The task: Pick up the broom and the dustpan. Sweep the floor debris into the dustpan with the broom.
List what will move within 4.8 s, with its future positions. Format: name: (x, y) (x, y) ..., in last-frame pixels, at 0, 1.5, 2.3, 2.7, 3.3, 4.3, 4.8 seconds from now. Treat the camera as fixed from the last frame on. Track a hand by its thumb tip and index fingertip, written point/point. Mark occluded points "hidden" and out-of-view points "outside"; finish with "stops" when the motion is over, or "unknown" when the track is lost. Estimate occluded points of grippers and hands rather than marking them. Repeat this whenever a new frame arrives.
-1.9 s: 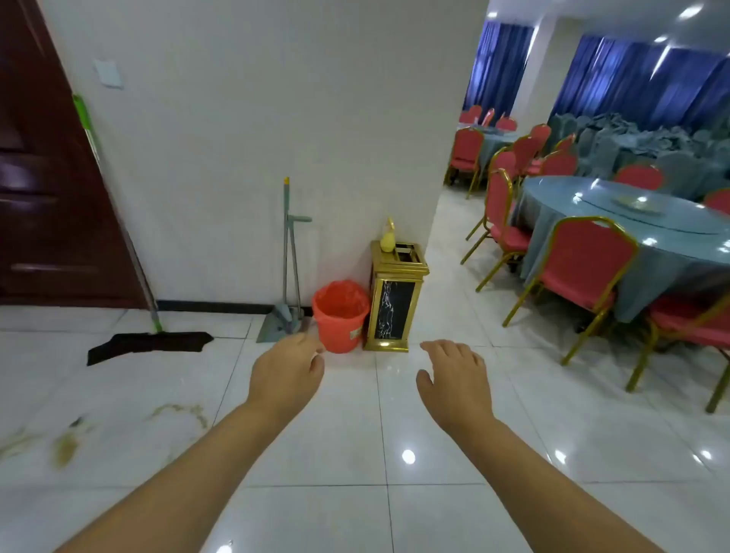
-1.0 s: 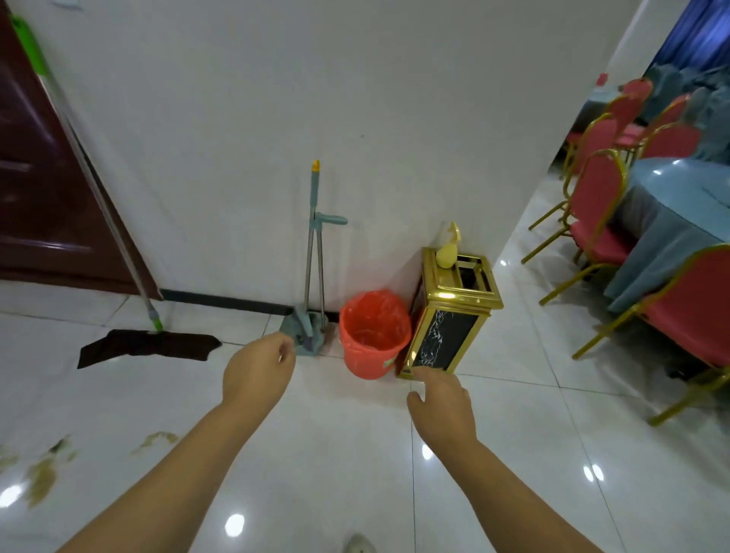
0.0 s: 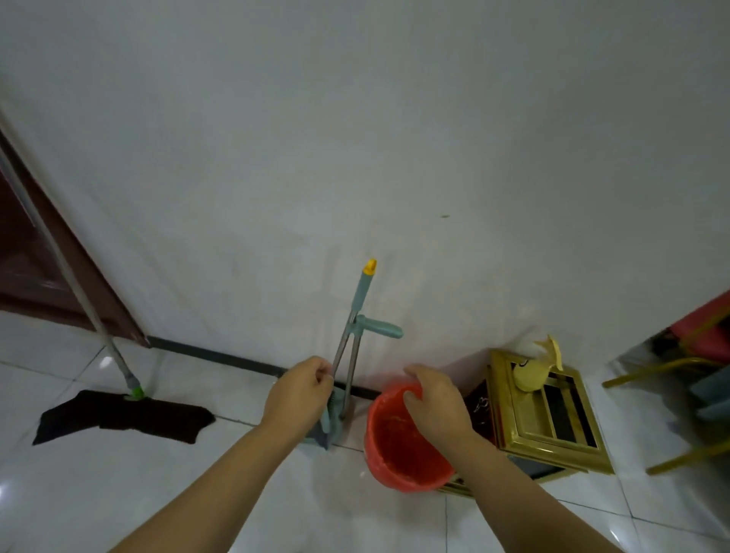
teal broom with yellow-tipped handle: (344, 340) (332, 376) (282, 424) (220, 478) (115, 482) (203, 491) (145, 549)
teal long-handled dustpan: (333, 415) (331, 355) (252, 437) (161, 536) outside outside outside
left hand: (324, 372)/(330, 368) (366, 344)/(366, 341) (302, 415)/(296, 424) (240, 485)/(231, 480) outside outside unknown
right hand: (409, 392)/(405, 367) (352, 307)/(356, 323) (311, 399)/(312, 404) (256, 475)/(266, 480) outside outside outside/(174, 552)

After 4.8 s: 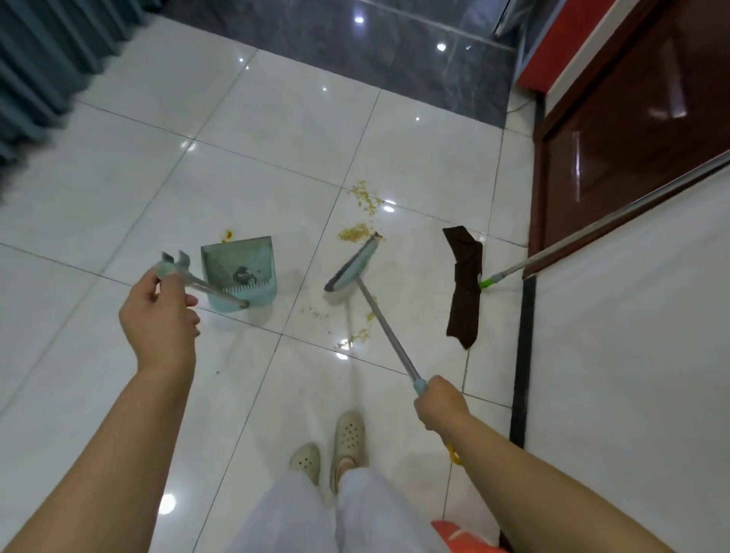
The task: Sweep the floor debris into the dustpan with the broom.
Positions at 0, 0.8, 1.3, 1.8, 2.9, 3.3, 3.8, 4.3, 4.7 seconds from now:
teal broom with yellow-tipped handle: (390, 336) (300, 398) (212, 545) (288, 391) (359, 290) (367, 339) (322, 514) (368, 415) (380, 414)
teal long-handled dustpan: (237, 275) (147, 309) (29, 424) (64, 425) (214, 332) (219, 362) (198, 445) (192, 479) (198, 448)
left hand: (175, 282)/(184, 268) (2, 334)/(20, 311) outside outside (150, 363)/(160, 344) (131, 406)/(123, 388) (98, 540)/(91, 511) outside/(98, 533) (116, 512)/(117, 484)
right hand: (422, 399)/(424, 392) (338, 416)/(344, 422) (243, 545)/outside (318, 386)/(320, 395) (375, 287)/(378, 288) (401, 335)/(411, 339) (352, 504)/(360, 510) (405, 398)/(414, 410) (414, 411)/(427, 422)

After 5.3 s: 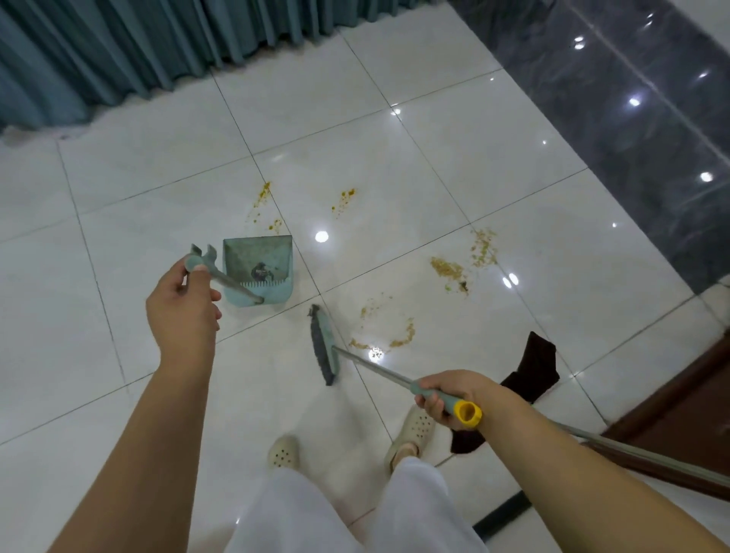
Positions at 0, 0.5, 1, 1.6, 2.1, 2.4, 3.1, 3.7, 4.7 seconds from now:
teal broom with yellow-tipped handle: (382, 372) (509, 307) (486, 371) (543, 321) (556, 279) (513, 257) (573, 216) (593, 229) (634, 257)
teal long-handled dustpan: (257, 270) (384, 256) (422, 239) (439, 226) (456, 190) (462, 147) (495, 104) (546, 108) (598, 125)
left hand: (197, 265)/(204, 253) (341, 254)/(336, 244) (381, 232)/(369, 223) (408, 212)/(394, 204) (419, 176)/(408, 168) (427, 130)/(420, 123) (463, 81)/(458, 77) (527, 89)/(515, 88) (586, 107)/(574, 102)
right hand: (415, 389)/(416, 402) (535, 318)/(542, 327) (514, 389)/(522, 393) (579, 334)/(584, 341) (586, 293)/(588, 299) (531, 269)/(539, 277) (599, 227)/(602, 232) (623, 241)/(626, 248) (671, 263)/(671, 273)

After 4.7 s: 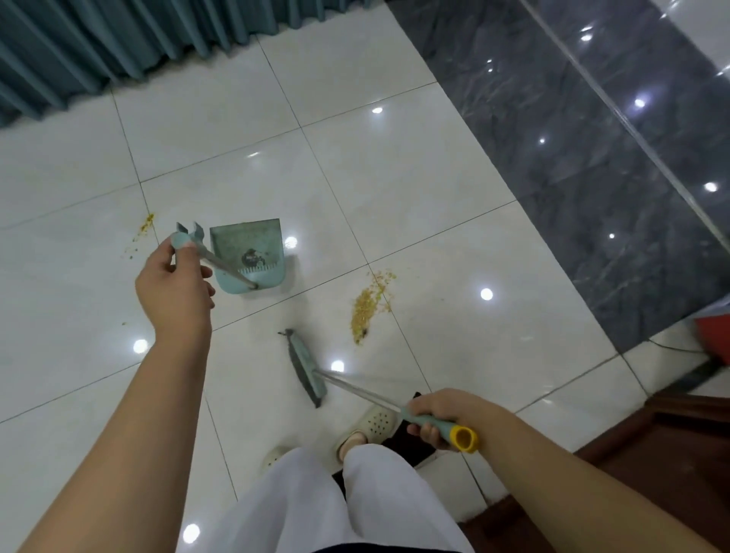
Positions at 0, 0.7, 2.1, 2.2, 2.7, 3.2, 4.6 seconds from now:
teal broom with yellow-tipped handle: (371, 397) (440, 325) (448, 270) (468, 263) (458, 325) (377, 400) (290, 343)
teal long-handled dustpan: (246, 257) (301, 210) (370, 134) (377, 140) (394, 179) (372, 242) (233, 145)
left hand: (185, 248)/(195, 231) (231, 199)/(240, 189) (334, 104)/(342, 101) (340, 105)/(348, 101) (350, 136)/(363, 131) (328, 202)/(347, 194) (200, 106)/(226, 108)
right hand: (410, 412)/(410, 424) (491, 343)/(483, 343) (448, 313)/(446, 306) (468, 300)/(465, 296) (451, 361)/(449, 358) (364, 443)/(365, 431) (273, 357)/(266, 356)

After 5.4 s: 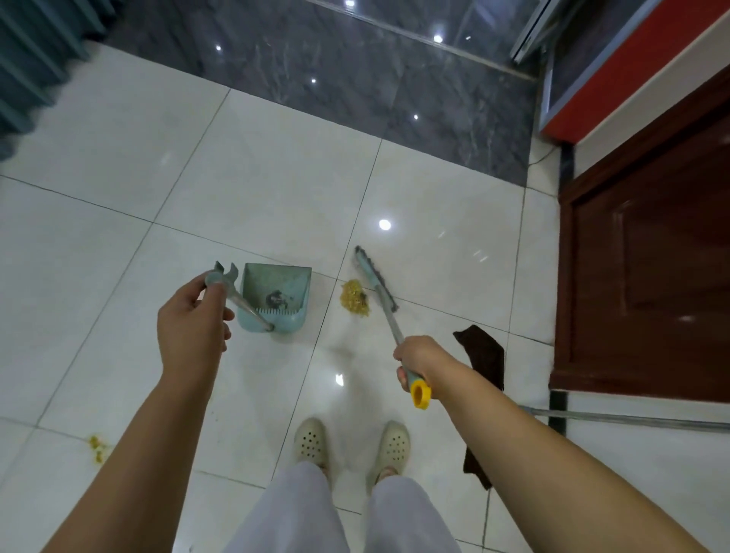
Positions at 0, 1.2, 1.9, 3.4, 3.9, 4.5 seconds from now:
teal broom with yellow-tipped handle: (394, 326) (510, 314) (507, 376) (512, 336) (530, 396) (528, 442)
teal long-handled dustpan: (273, 298) (469, 375) (455, 393) (476, 417) (478, 436) (466, 497)
left hand: (216, 285)/(222, 269) (430, 378)/(413, 390) (419, 375)/(398, 384) (443, 420)/(424, 427) (451, 440)/(427, 438) (437, 488)/(427, 499)
right hand: (399, 357)/(393, 355) (546, 328)/(529, 325) (545, 387)/(526, 383) (554, 354)/(533, 345) (582, 407)/(552, 391) (569, 445)/(545, 429)

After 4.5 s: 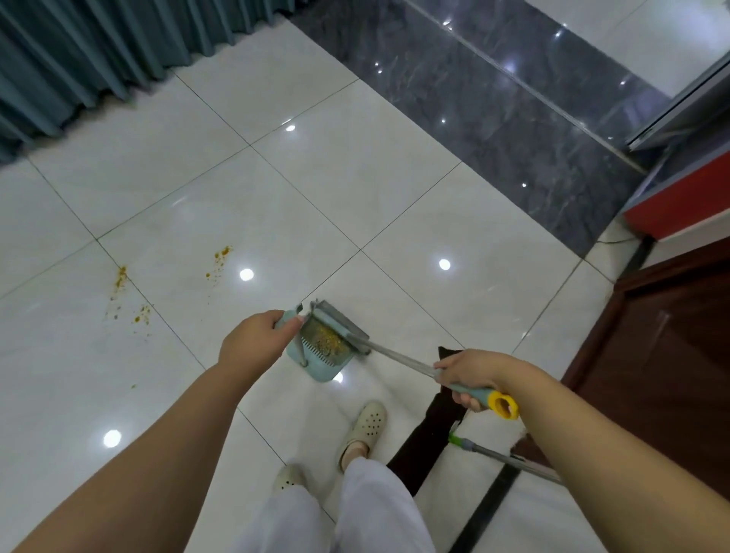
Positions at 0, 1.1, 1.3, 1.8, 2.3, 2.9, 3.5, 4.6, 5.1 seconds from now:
teal broom with yellow-tipped handle: (408, 363) (378, 390) (384, 393) (355, 409) (345, 408) (330, 432) (279, 490) (289, 548) outside
teal long-handled dustpan: (321, 344) (296, 370) (288, 377) (255, 406) (223, 430) (183, 477) (150, 511) outside outside
left hand: (300, 312)/(292, 330) (274, 331)/(269, 347) (268, 338)/(261, 357) (235, 363)/(229, 383) (194, 386)/(188, 407) (146, 429)/(149, 447) (106, 483)/(103, 494) outside outside
right hand: (440, 376)/(431, 366) (412, 412)/(405, 400) (420, 422)/(414, 399) (389, 432)/(382, 418) (362, 431)/(363, 420) (353, 455)/(354, 443) (319, 503)/(315, 496) outside/(321, 530) outside/(248, 541)

